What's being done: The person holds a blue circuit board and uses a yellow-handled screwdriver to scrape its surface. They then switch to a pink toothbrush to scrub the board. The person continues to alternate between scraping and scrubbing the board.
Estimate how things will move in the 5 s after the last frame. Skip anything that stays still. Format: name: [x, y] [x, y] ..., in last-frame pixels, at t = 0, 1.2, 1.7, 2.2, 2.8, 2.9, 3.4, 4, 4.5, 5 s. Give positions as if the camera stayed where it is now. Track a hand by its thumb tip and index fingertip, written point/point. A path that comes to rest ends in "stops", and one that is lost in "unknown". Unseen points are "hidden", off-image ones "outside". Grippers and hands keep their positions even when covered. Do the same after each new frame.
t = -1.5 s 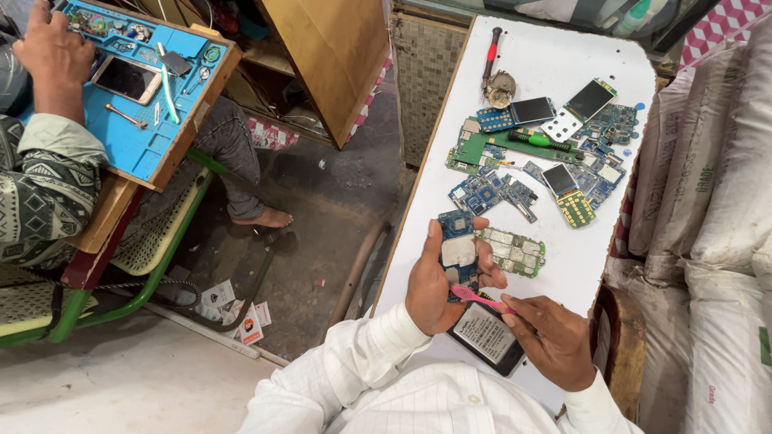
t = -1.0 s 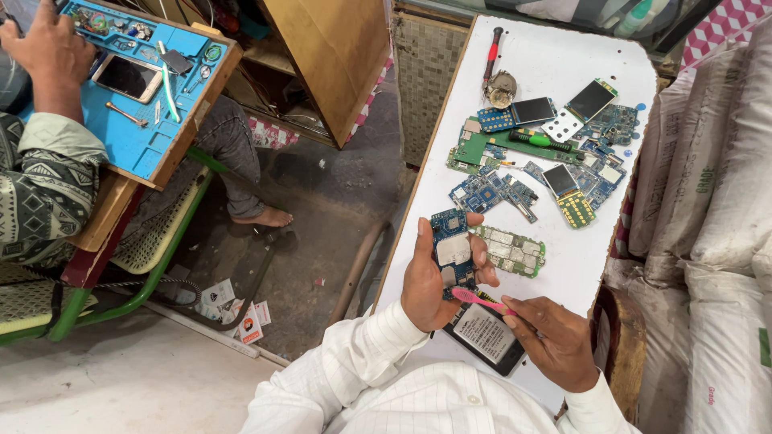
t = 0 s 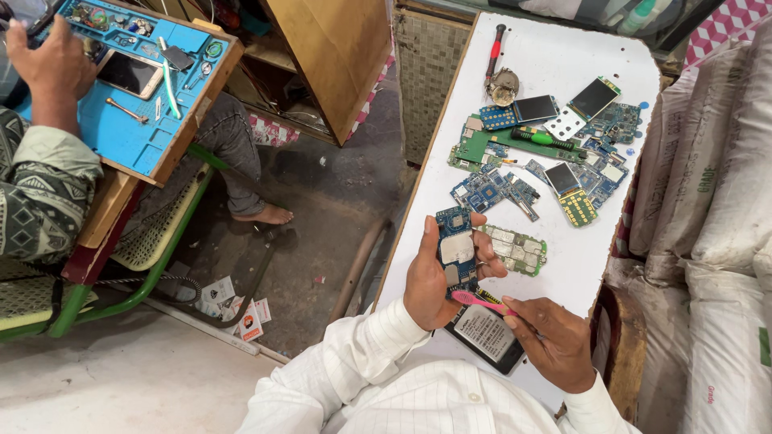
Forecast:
blue circuit board: [457, 250] [512, 274] [511, 270] [503, 264] [511, 262] [511, 260] [510, 262] [486, 241] [440, 235] [448, 245]
pink toothbrush: [492, 306] [568, 299] [581, 303] [553, 304] [583, 293] [586, 290] [591, 286] [560, 269] [497, 272] [476, 288]
left hand: [423, 218]/[478, 221] [481, 269]/[515, 234] [469, 266]/[488, 226] [462, 249]/[477, 222] [470, 254]/[470, 217] [471, 256]/[471, 217] [480, 274]/[477, 224] [459, 243]/[454, 209] [414, 216]/[448, 211] [429, 220]/[459, 218]
right hand: [508, 319]/[508, 297] [520, 313]/[537, 274] [527, 304]/[552, 283] [513, 307]/[544, 265] [527, 300]/[548, 269] [529, 297]/[551, 264] [531, 295]/[552, 260] [553, 292]/[546, 256] [516, 290]/[513, 270] [498, 303]/[495, 285]

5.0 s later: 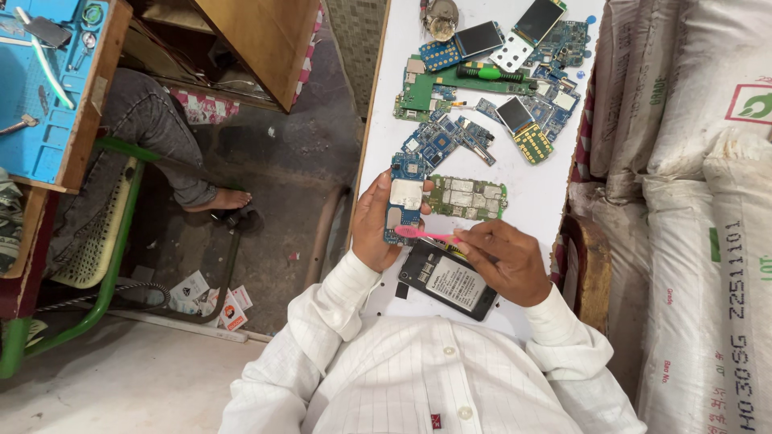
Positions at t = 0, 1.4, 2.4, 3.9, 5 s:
blue circuit board: [405, 199] [400, 198] [405, 200] [418, 218] [427, 231]
pink toothbrush: [439, 237] [444, 234] [438, 244] [473, 211] [458, 223]
left hand: [381, 176]/[412, 169] [374, 173]/[409, 173] [378, 176]/[409, 169] [397, 188]/[430, 185] [414, 213]/[437, 197]
right hand: [462, 248]/[457, 232] [466, 244]/[466, 230] [460, 251]/[460, 236] [493, 226]/[495, 216] [480, 237]/[484, 222]

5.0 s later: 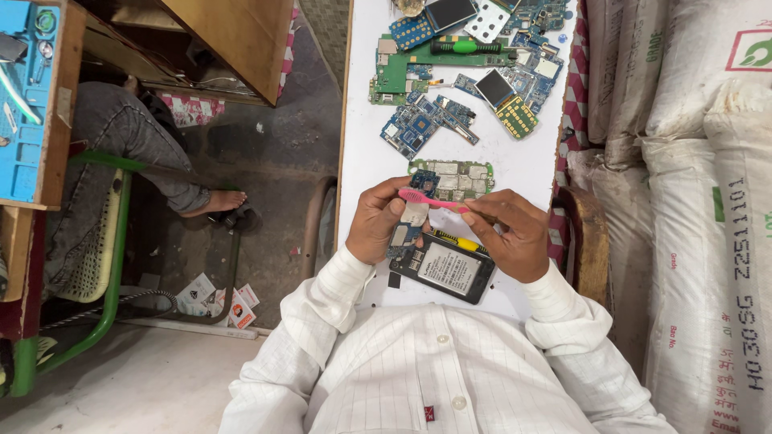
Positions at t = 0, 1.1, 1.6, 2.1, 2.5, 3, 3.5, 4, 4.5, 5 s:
blue circuit board: [413, 215] [391, 203] [399, 209] [405, 204] [405, 188] [410, 191] [410, 204] [410, 202] [394, 187] [389, 181]
pink toothbrush: [443, 204] [447, 196] [452, 192] [476, 173] [471, 175] [452, 181] [449, 186] [441, 195] [448, 184] [435, 195]
left hand: [396, 198]/[421, 180] [373, 175]/[408, 181] [382, 181]/[417, 186] [408, 208]/[417, 169] [411, 192]/[398, 147] [402, 185]/[407, 152] [390, 179]/[420, 175] [387, 177]/[417, 179] [370, 168]/[402, 157] [363, 165]/[390, 147]
right hand: [467, 216]/[469, 200] [474, 207]/[477, 195] [477, 205]/[481, 191] [493, 195]/[495, 184] [490, 194]/[492, 182] [477, 199]/[480, 185] [475, 202]/[477, 188] [467, 206]/[468, 193] [471, 200]/[473, 188] [461, 207]/[463, 195]

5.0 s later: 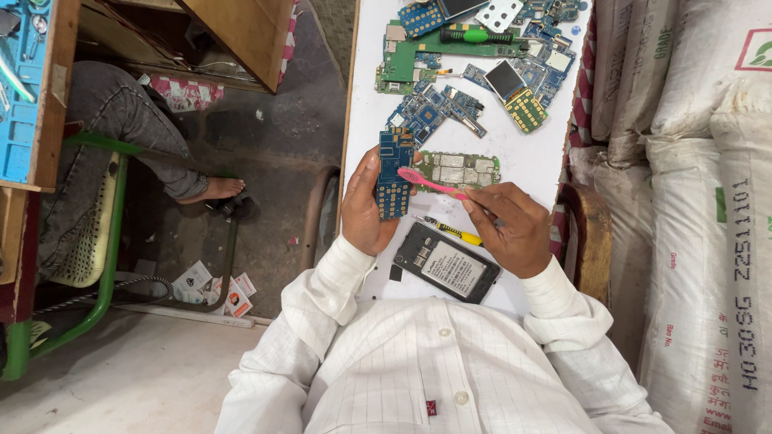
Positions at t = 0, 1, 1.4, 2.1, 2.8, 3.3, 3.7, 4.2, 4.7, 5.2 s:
pink toothbrush: [442, 189] [429, 206] [432, 204] [496, 173] [491, 177] [488, 150] [465, 152] [447, 171] stops
yellow-handled screwdriver: [462, 235] [462, 235] [462, 235] [462, 235] [462, 235] [462, 235] [462, 235] [462, 235] [472, 227] [455, 217]
left hand: [369, 156]/[397, 139] [371, 159]/[398, 144] [355, 154]/[385, 140] [399, 180]/[397, 144] [401, 187]/[401, 151] [393, 175]/[391, 148] [363, 155]/[387, 143] [365, 157]/[386, 135] [393, 170]/[389, 133] [432, 203]/[408, 140]
right hand: [467, 201]/[469, 189] [455, 216]/[454, 203] [457, 215]/[458, 202] [488, 194]/[494, 180] [486, 196]/[492, 186] [499, 188]/[507, 163] [494, 193]/[488, 177] [445, 248]/[459, 231] [456, 228]/[467, 223] [455, 229]/[456, 209]

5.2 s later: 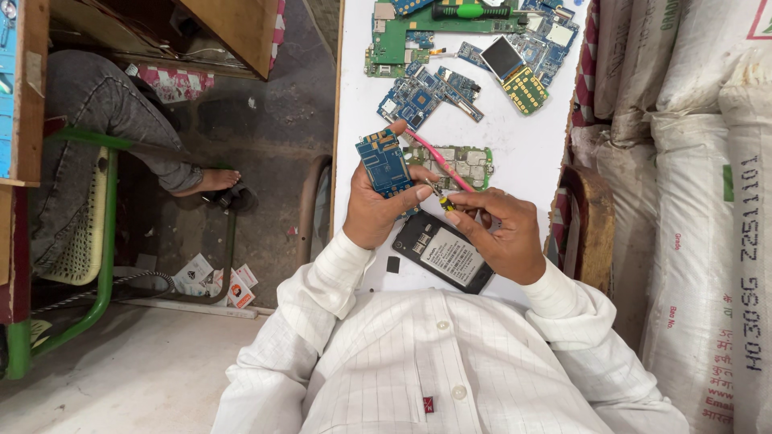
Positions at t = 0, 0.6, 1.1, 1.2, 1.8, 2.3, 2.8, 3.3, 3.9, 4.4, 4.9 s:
blue circuit board: [388, 171] [388, 172] [387, 170] [387, 170] [391, 166] [393, 166] [398, 170] [400, 171] [413, 188] [414, 189] [419, 193]
yellow-handled screwdriver: [450, 206] [463, 219] [481, 213] [487, 211] [455, 215] [449, 215] [458, 211] [460, 214] [455, 221] stops
left hand: [427, 191]/[401, 125] [423, 185]/[396, 124] [351, 149]/[399, 139] [352, 149]/[401, 143] [363, 149]/[405, 140] [378, 164]/[399, 129] [396, 186]/[399, 132] [394, 188]/[399, 139] [403, 194]/[395, 121] [406, 200]/[401, 129] [411, 204]/[411, 135]
right hand: [452, 217]/[453, 196] [460, 209]/[461, 192] [475, 218]/[478, 193] [475, 215]/[480, 194] [453, 222]/[449, 198] [445, 222]/[439, 198] [452, 220]/[446, 197] [453, 223]/[447, 200] [448, 233]/[444, 209] stops

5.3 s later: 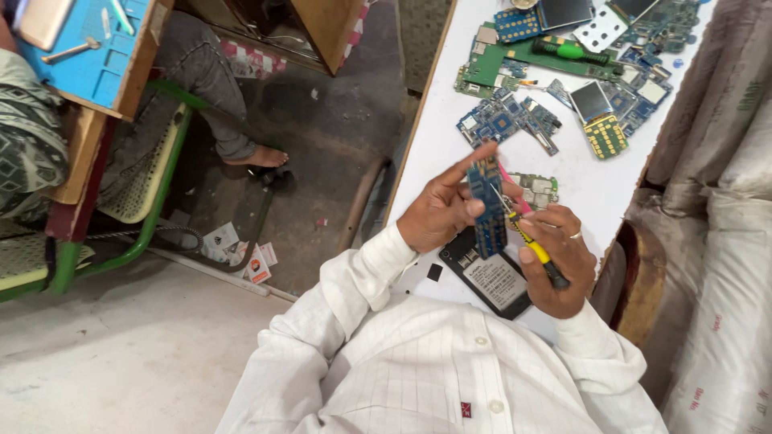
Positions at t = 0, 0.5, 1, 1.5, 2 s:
blue circuit board: [487, 200] [470, 200] [469, 200] [473, 209] [472, 207]
yellow-handled screwdriver: [532, 244] [533, 240] [538, 240] [536, 242] [548, 243]
left hand: [478, 203]/[492, 144] [457, 172]/[492, 174] [455, 173]/[491, 169] [463, 180]/[496, 176] [454, 174]/[495, 186]
right hand: [521, 245]/[522, 223] [522, 245]/[528, 222] [525, 241]/[529, 220] [523, 243]/[528, 220] [537, 242]/[542, 222]

